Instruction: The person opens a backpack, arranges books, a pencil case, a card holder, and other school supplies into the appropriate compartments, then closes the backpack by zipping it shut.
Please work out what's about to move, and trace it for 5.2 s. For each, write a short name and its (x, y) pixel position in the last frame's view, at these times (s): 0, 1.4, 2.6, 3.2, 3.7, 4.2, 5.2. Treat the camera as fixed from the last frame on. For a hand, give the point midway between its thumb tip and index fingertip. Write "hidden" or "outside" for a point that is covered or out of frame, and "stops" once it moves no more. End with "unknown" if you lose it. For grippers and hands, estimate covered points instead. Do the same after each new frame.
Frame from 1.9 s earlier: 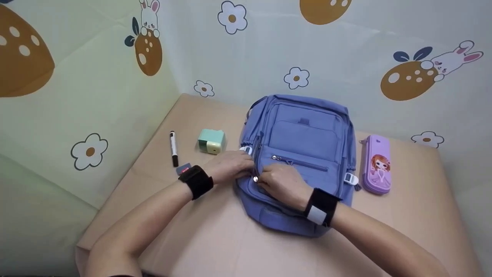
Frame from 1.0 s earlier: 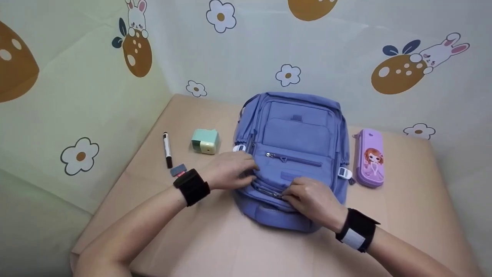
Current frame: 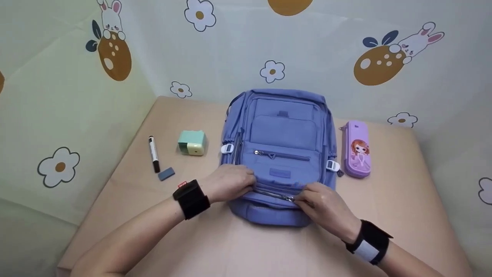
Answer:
left hand: (248, 191) (296, 202) (290, 199) (275, 200) stops
right hand: (292, 203) (313, 202) (325, 186) (327, 180) (328, 177) (326, 169) (329, 157)

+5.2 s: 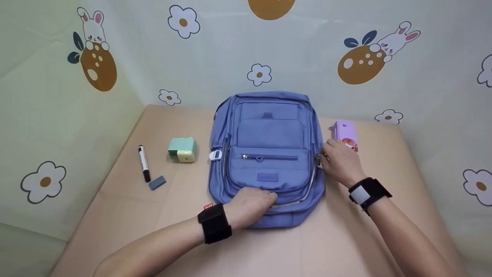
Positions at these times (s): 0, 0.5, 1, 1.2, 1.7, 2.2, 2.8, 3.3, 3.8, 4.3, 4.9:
purple pencil case: (347, 142) (347, 142) (347, 142) (347, 142) (347, 142) (347, 142) (347, 142) (345, 146) (345, 145) (356, 142) (311, 172)
left hand: (264, 206) (264, 204) (269, 181) (272, 170) (249, 147) (242, 139) (242, 133) (240, 131) stops
right hand: (318, 158) (316, 147) (302, 165) (298, 159) (302, 146) (302, 139) (305, 143) (340, 150) (338, 154) (356, 153) (326, 195)

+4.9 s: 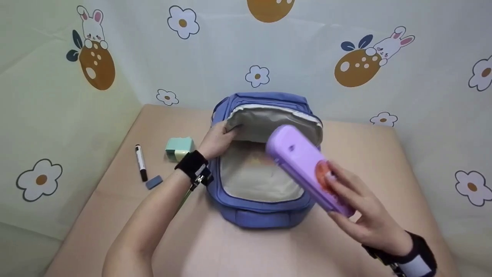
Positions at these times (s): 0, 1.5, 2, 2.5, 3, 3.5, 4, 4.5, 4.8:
purple pencil case: (310, 170) (289, 155) (292, 152) (292, 156) stops
mint green pencil sharpener: (180, 148) (180, 148) (180, 148) (180, 148) (180, 148) (180, 148) (185, 147) (187, 148) (198, 151)
left hand: (238, 128) (242, 128) (242, 128) (241, 130) (240, 130) (218, 127) (187, 144) (188, 150) (201, 155)
right hand: (324, 194) (286, 160) (300, 164) (312, 141) (302, 139) stops

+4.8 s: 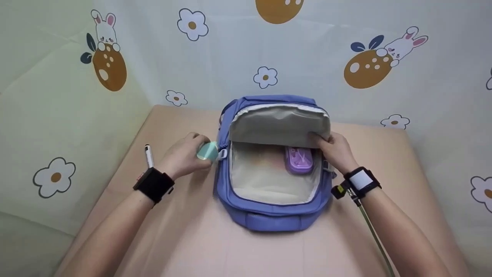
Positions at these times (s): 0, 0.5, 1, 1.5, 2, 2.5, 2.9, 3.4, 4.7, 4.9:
mint green pencil sharpener: (205, 152) (264, 172) (273, 160) (271, 152) (269, 154) hidden hidden hidden hidden hidden
left hand: (208, 156) (262, 175) (272, 167) (266, 157) (258, 149) (240, 151) (240, 175) (236, 189) (302, 171) (301, 172)
right hand: (309, 139) (307, 139) (308, 138) (308, 135) (308, 139) (315, 152) (321, 175) (316, 190) (312, 188) (320, 171)

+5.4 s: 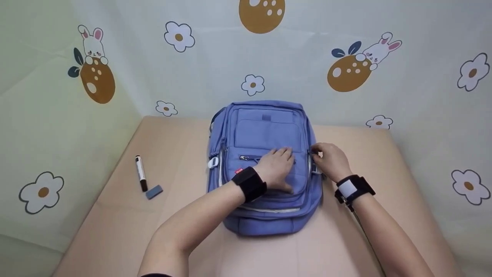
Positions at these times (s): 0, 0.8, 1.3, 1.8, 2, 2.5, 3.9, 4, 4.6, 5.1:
right hand: (309, 153) (316, 176) (312, 180) (313, 179) (314, 178) (314, 181) (313, 208) (313, 208) (312, 210) (306, 214)

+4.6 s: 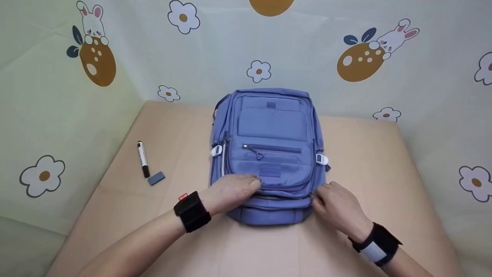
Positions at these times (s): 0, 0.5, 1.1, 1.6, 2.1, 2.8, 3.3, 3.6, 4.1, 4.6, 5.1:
left hand: (248, 189) (249, 188) (249, 188) (241, 192) (227, 185) (228, 187) (228, 188) (228, 189) (229, 191) (258, 208) (243, 201)
right hand: (316, 202) (309, 205) (282, 208) (284, 207) (282, 207) (253, 202) (267, 196) (285, 200) (279, 202) stops

